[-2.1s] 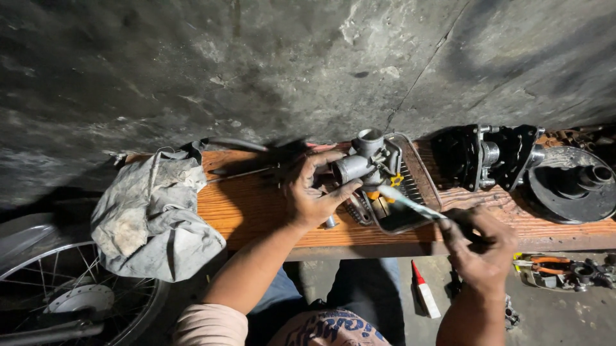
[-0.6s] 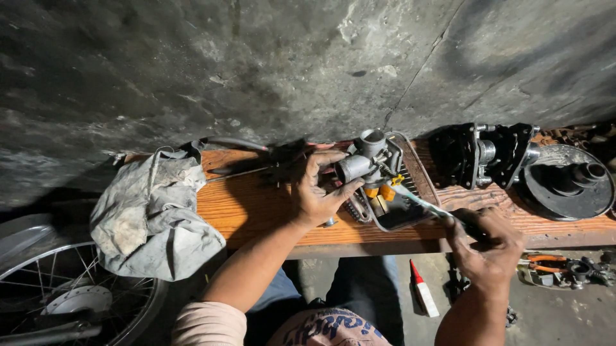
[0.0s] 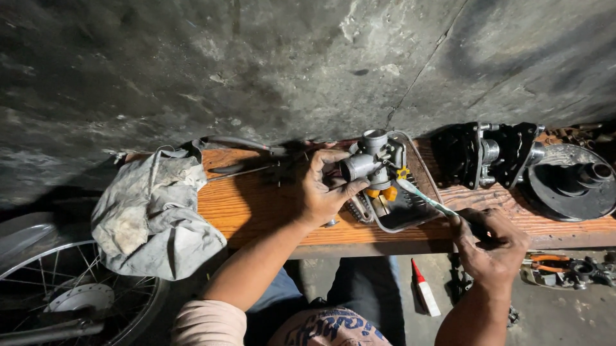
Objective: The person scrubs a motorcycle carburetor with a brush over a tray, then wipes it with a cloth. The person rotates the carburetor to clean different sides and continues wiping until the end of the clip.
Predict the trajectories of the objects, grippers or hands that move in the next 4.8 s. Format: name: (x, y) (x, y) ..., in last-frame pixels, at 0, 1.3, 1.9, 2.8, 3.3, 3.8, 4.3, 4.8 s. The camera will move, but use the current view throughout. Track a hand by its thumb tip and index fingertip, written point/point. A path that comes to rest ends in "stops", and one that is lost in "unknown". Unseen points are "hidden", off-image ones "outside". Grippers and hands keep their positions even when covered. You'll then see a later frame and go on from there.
silver metal carburetor: (372, 162) (321, 175) (249, 193) (199, 202) (296, 201) (298, 203) (301, 194) (300, 190)
white and green toothbrush: (443, 209) (450, 193) stops
stained grey cloth: (154, 215) (154, 215) (154, 215) (156, 205) (213, 200) (233, 196) (228, 203) (221, 207)
left hand: (364, 183)/(344, 158) (314, 200)/(290, 176) (247, 218)/(220, 206) (199, 228)/(165, 223) (290, 216)/(262, 192) (300, 206)/(290, 184) (308, 196)/(302, 171) (305, 194)/(297, 170)
right hand: (458, 221)/(460, 226) (423, 183)/(437, 176) (278, 162)/(283, 161) (255, 144)/(250, 139) (322, 132)/(323, 131) (362, 145)/(361, 145) (355, 158)/(357, 151) (345, 160)/(351, 159)

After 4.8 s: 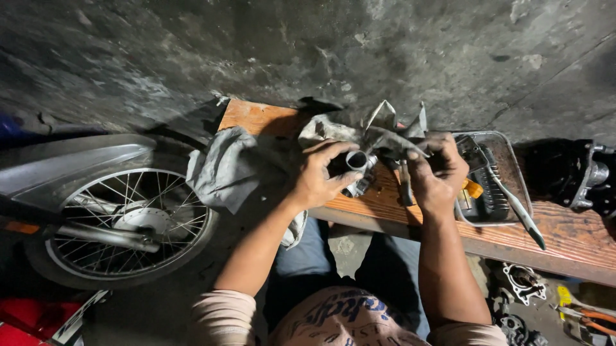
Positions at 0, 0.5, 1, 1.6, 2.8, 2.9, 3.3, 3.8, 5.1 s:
silver metal carburetor: (356, 169) (357, 170) (358, 169) (365, 168) (375, 162) (375, 162) (374, 164) (351, 167) (339, 165)
stained grey cloth: (294, 157) (279, 163) (279, 158) (272, 175) (280, 177) (279, 177) (283, 173) (283, 174) (278, 176)
left hand: (360, 174)/(358, 149) (359, 177)/(356, 146) (317, 157)/(297, 118) (347, 181)/(344, 185) (356, 196)/(347, 163) (356, 189)/(352, 160) (344, 191)/(349, 159) (332, 196)/(338, 164) (333, 183)/(334, 146)
right hand: (410, 150)/(416, 150) (368, 167)/(371, 163) (361, 176)/(363, 155) (360, 173)/(368, 158) (371, 169)/(375, 146) (375, 163)/(380, 154) (374, 174)/(383, 128) (369, 185)/(352, 172) (366, 171)/(358, 163)

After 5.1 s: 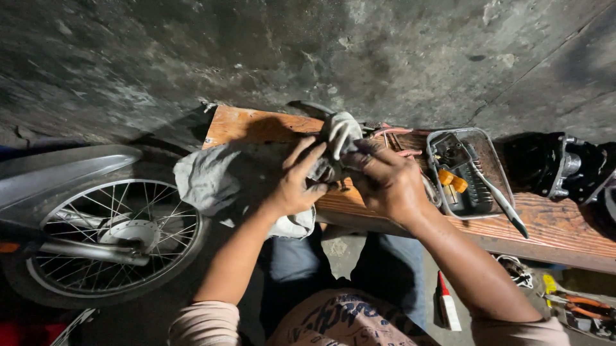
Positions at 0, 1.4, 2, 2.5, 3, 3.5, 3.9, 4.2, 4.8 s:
silver metal carburetor: (329, 165) (317, 144) (341, 151) (347, 152) (380, 155) (361, 170) (360, 169) (367, 169) (366, 175)
stained grey cloth: (269, 177) (286, 185) (293, 187) (302, 185) (294, 176) (259, 176) (265, 175) (276, 172) (279, 168)
left hand: (324, 183)/(323, 147) (311, 156)/(301, 140) (337, 177)/(324, 155) (330, 171)/(325, 166) (276, 135)/(280, 133) (239, 133)/(237, 117) (320, 168)/(331, 166) (349, 177)/(350, 161) (355, 178)/(353, 171)
right hand: (355, 169)/(347, 161) (354, 172)/(366, 148) (338, 180)/(368, 142) (356, 179)/(378, 148) (389, 159)/(397, 155) (377, 170)/(385, 168) (372, 168)/(374, 171) (368, 169)/(370, 175) (357, 203)/(372, 158)

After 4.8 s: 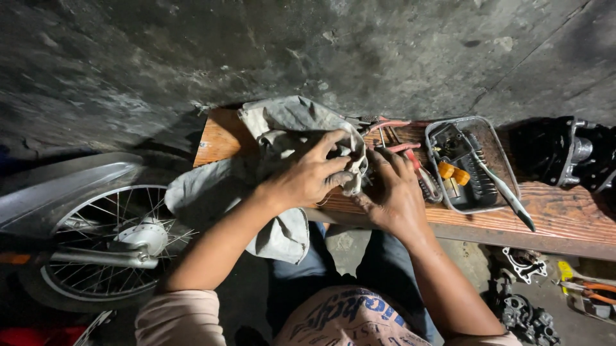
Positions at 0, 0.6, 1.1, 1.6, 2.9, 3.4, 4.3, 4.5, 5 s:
stained grey cloth: (272, 168) (269, 170) (274, 170) (278, 171) (276, 168) (276, 167) (280, 184) (282, 188) (280, 191)
left hand: (351, 175)/(349, 167) (345, 145)/(351, 146) (355, 166)/(363, 148) (365, 173)/(366, 158) (352, 165)/(354, 164) (350, 165)/(352, 168) (346, 140)/(346, 137) (349, 139)/(358, 141) (353, 165)/(368, 154)
right hand: (355, 199)/(369, 152) (347, 192)/(370, 156) (352, 197)/(367, 161) (354, 189)/(367, 165) (352, 192)/(367, 159) (352, 193)/(368, 162) (350, 191)/(365, 158) stops

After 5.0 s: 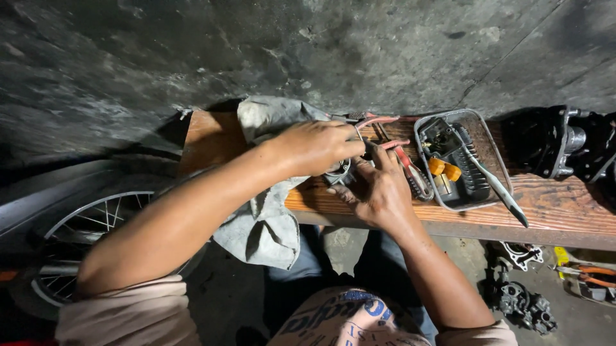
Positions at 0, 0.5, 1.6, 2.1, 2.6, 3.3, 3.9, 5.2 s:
silver metal carburetor: (340, 169) (339, 169) (335, 165) (333, 159) (330, 161) (328, 161) (329, 158) (331, 164)
stained grey cloth: (264, 196) (263, 196) (263, 202) (256, 185) (256, 186) (256, 188) (256, 183) (256, 192)
left hand: (337, 165)/(351, 154) (336, 158)/(332, 157) (295, 138)/(301, 108) (320, 172)/(311, 162) (326, 180)/(307, 176) (309, 165)/(300, 163) (324, 175)/(308, 162) (315, 169)/(307, 165)

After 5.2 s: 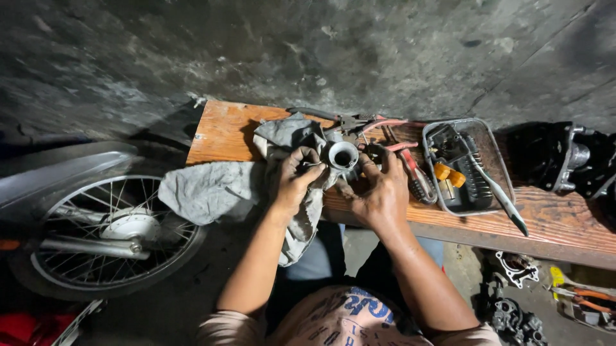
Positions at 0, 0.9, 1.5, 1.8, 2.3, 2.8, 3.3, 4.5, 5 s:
silver metal carburetor: (344, 161) (349, 160) (349, 160) (349, 160) (349, 160) (349, 160) (357, 162) (359, 160) (357, 157)
stained grey cloth: (268, 183) (264, 184) (267, 185) (268, 191) (279, 193) (285, 190) (287, 200) (285, 188) (285, 188)
left hand: (327, 165)/(319, 160) (320, 167)/(308, 160) (318, 179)/(307, 171) (306, 192)/(310, 174) (338, 212)/(339, 187) (357, 202)/(365, 194) (353, 184)/(350, 149) (356, 179)/(347, 147) (353, 174)/(344, 144)
right hand: (341, 190)/(359, 159) (339, 193)/(366, 160) (321, 224)/(331, 194) (324, 215)/(327, 212) (347, 206)/(354, 212) (368, 205)/(375, 190) (396, 185)/(404, 170) (370, 179)/(373, 178) (367, 188)/(365, 176)

